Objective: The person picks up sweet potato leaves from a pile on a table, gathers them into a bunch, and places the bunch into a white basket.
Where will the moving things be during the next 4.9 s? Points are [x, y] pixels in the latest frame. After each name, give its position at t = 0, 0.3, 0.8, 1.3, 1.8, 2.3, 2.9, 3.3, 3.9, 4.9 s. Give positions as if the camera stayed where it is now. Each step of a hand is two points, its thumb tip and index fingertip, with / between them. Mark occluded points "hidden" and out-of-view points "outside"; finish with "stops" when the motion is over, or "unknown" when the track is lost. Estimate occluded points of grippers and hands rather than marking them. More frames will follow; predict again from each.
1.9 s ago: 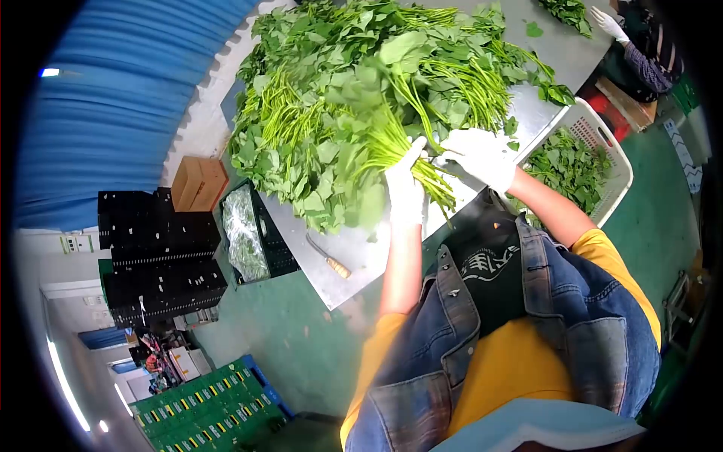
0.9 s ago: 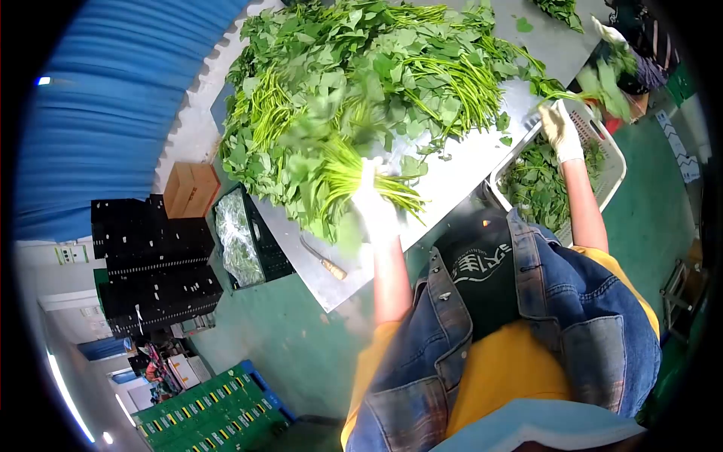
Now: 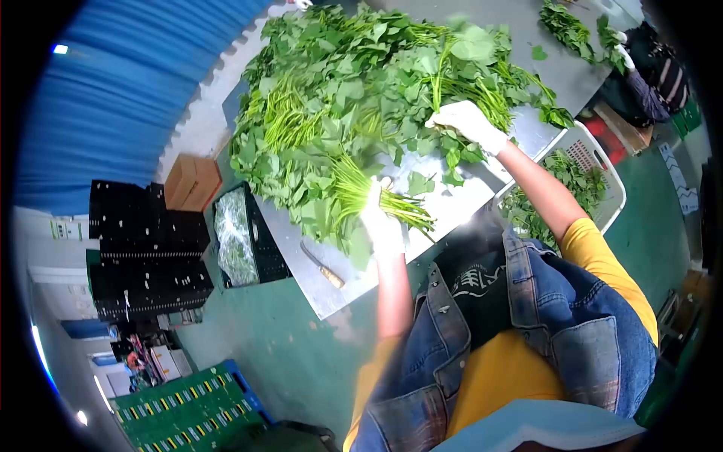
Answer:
bunch of sweet potato leaves: [350, 189] [344, 191] [343, 209] [348, 211] [352, 213] [357, 204] [350, 210] [352, 216] [354, 208] [353, 214]
sweet potato sprig: [450, 68] [598, 113] hidden hidden hidden hidden hidden hidden hidden hidden
sweet potato sprig: hidden hidden hidden hidden hidden hidden hidden [472, 92] [502, 92] hidden
left hand: [375, 186]/[376, 180] [372, 187]/[371, 181] [372, 205]/[371, 200] [376, 204]/[374, 199] [378, 203]/[375, 199] [384, 196]/[382, 192] [379, 201]/[374, 195] [382, 211]/[379, 204] [386, 202]/[380, 197] [387, 210]/[380, 205]
right hand: [439, 121]/[435, 125] [562, 143]/[564, 144] [475, 83]/[474, 77] [558, 131]/[561, 124] [509, 102]/[510, 97] [484, 118]/[486, 105] [568, 144]/[566, 128] [479, 109]/[486, 107] [548, 115]/[548, 110] [523, 110]/[523, 106]

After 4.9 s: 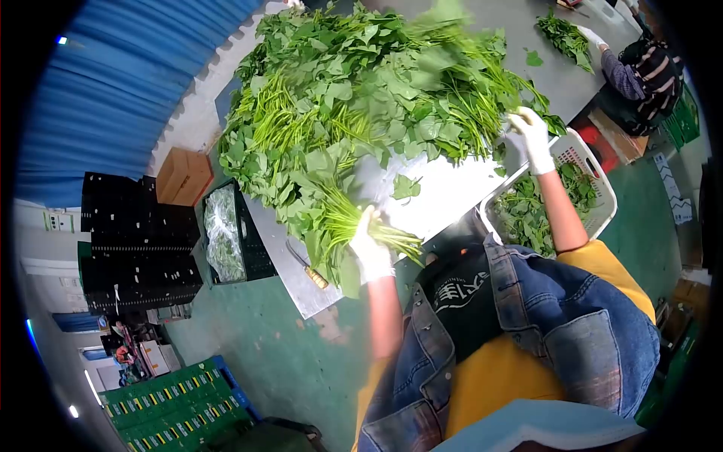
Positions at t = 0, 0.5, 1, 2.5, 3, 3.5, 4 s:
bunch of sweet potato leaves: [337, 217] [338, 215] [334, 227] [361, 175] [372, 173] [380, 166] [392, 168]
left hand: [370, 214]/[364, 209] [370, 211]/[366, 207] [364, 219]/[360, 214] [398, 175]/[389, 167] [414, 181]/[401, 171] [417, 176]/[409, 168] [437, 182]/[425, 170]
right hand: [514, 117]/[513, 113] [555, 165]/[554, 160] [494, 115]/[495, 112] [436, 190]/[437, 187] [440, 182]/[433, 181] [511, 166]/[499, 159] [459, 178]/[458, 180]

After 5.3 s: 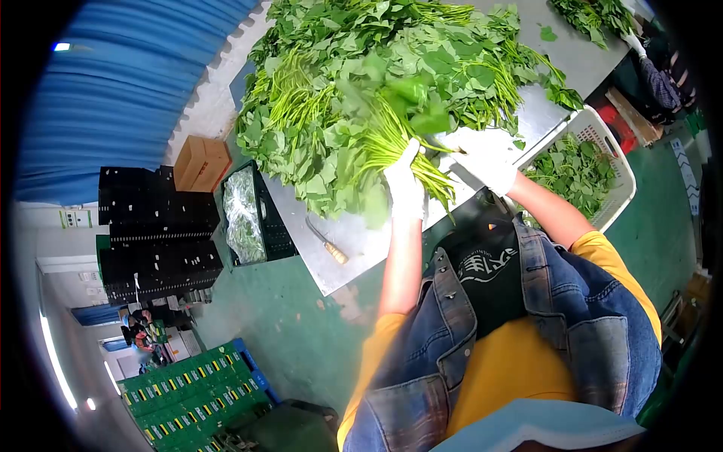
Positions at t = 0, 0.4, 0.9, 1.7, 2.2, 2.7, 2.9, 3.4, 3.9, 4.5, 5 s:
bunch of sweet potato leaves: [382, 145] [389, 145] [409, 135] [349, 177] [354, 174] [388, 137] [408, 129] [433, 120] [434, 110] [356, 155] [365, 155]
sweet potato sprig: hidden hidden hidden [407, 115] [372, 109] [407, 111] hidden hidden hidden hidden hidden
sweet potato sprig: hidden hidden hidden hidden hidden hidden hidden hidden hidden [492, 71] [473, 39]
left hand: [416, 148]/[408, 142] [425, 151]/[417, 145] [445, 147]/[435, 138] [379, 172]/[373, 171] [387, 163]/[384, 163] [425, 143]/[416, 137] [447, 144]/[435, 134] [472, 139]/[462, 128] [468, 124]/[462, 121] [385, 156]/[388, 152] [397, 156]/[395, 151]
right hand: [454, 157]/[455, 154] [461, 153]/[454, 141] [450, 138]/[445, 139] [447, 114]/[447, 113] [441, 153]/[433, 144] [461, 166]/[456, 150] [445, 136]/[441, 140] [470, 129]/[464, 128] [537, 116]/[527, 112] [506, 84]/[512, 83] [496, 70]/[498, 62]

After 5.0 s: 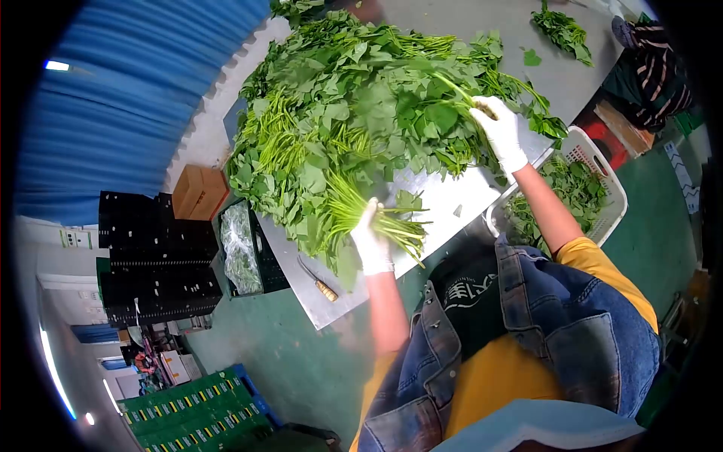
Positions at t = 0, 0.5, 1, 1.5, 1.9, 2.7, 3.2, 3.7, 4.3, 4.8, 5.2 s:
bunch of sweet potato leaves: [345, 206] [361, 197] [353, 204] [374, 187] [383, 185] [399, 170] [403, 164] [384, 171] [357, 193] [371, 194] [387, 183]
sweet potato sprig: [446, 84] [390, 159] [406, 151] [394, 168] hidden hidden hidden hidden hidden hidden hidden
sweet potato sprig: hidden hidden hidden hidden hidden hidden hidden hidden [455, 118] [417, 118] [409, 162]
left hand: [375, 206]/[373, 200] [395, 195]/[393, 191] [387, 197]/[388, 196] [412, 196]/[408, 187] [425, 196]/[421, 186] [431, 184]/[426, 176] [440, 180]/[431, 169] [421, 184]/[413, 174] [388, 199]/[384, 195] [407, 192]/[401, 189] [425, 192]/[415, 181]
right hand: [470, 115]/[472, 106] [430, 196]/[429, 191] [433, 198]/[433, 190] [432, 211]/[432, 207] [436, 207]/[433, 199] [470, 192]/[461, 190] [487, 177]/[481, 166] [520, 162]/[509, 161] [475, 130]/[478, 125] [435, 167]/[441, 161] [432, 194]/[440, 189]

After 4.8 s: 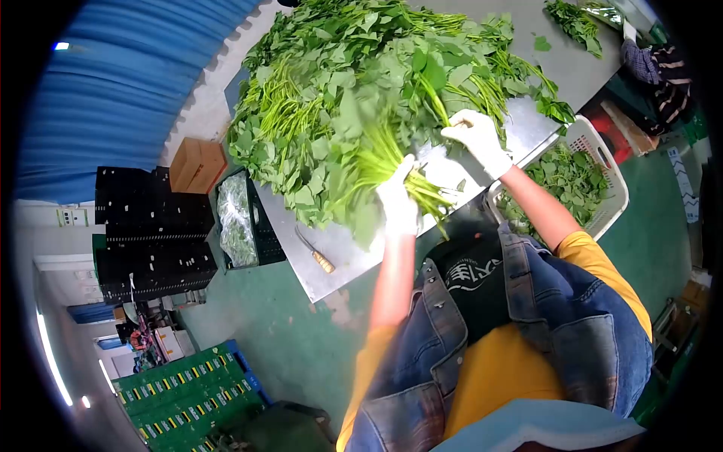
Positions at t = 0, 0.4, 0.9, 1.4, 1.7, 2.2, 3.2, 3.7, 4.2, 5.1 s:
bunch of sweet potato leaves: [375, 160] [393, 149] [399, 150] [368, 155] [368, 148] [379, 153] [342, 177] [372, 161] [393, 146] [360, 152]
sweet potato sprig: [427, 86] [417, 129] hidden hidden hidden hidden hidden hidden hidden hidden
sweet potato sprig: hidden hidden hidden hidden hidden hidden [466, 99] [389, 110] [410, 124] hidden
left hand: [412, 161]/[406, 158] [432, 160]/[421, 149] [438, 160]/[425, 147] [408, 169]/[407, 158] [405, 170]/[404, 156] [414, 164]/[411, 155] [372, 182]/[372, 179] [412, 163]/[402, 154] [429, 162]/[423, 151] [382, 163]/[384, 154]
right hand: [443, 136]/[450, 130] [439, 163]/[448, 158] [437, 154]/[433, 146] [508, 163]/[501, 164] [522, 138]/[502, 138] [430, 151]/[420, 137] [482, 111]/[486, 110] [435, 152]/[439, 148] [445, 168]/[445, 167] [502, 100]/[502, 98]

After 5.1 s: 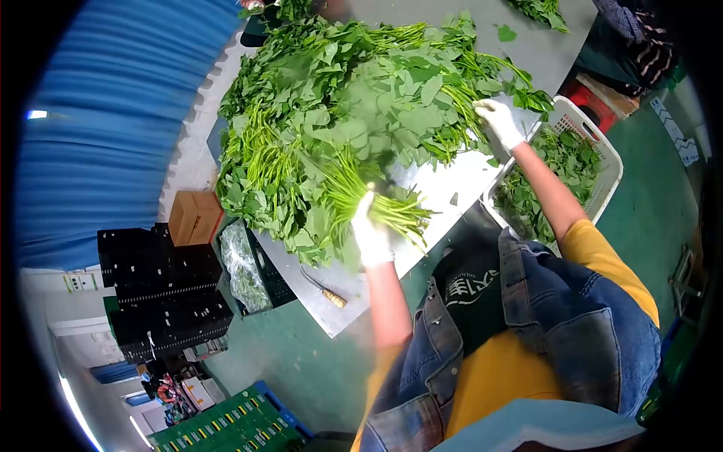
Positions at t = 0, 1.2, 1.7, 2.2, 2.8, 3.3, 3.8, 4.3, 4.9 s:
bunch of sweet potato leaves: [346, 190] [349, 197] [366, 191] [350, 185] [340, 211] [318, 299] [342, 366] [350, 344] [466, 220]
curved knife with wooden handle: [323, 289] [323, 289] [323, 289] [323, 289] [323, 289] [324, 291] [326, 293] [350, 275] [493, 206]
left hand: [370, 197]/[369, 187] [377, 204]/[373, 198] [399, 198]/[389, 186] [388, 187]/[385, 183] [378, 205]/[373, 199] [340, 299]/[321, 284] [339, 364]/[336, 366] [340, 341]/[341, 336] [472, 207]/[466, 202]
right hand: [476, 104]/[477, 102] [411, 206]/[407, 203] [401, 189]/[400, 191] [542, 172]/[546, 161] [397, 246]/[385, 228] [373, 281]/[363, 275] [317, 320]/[316, 311] [342, 289]/[341, 286] [487, 222]/[492, 212]

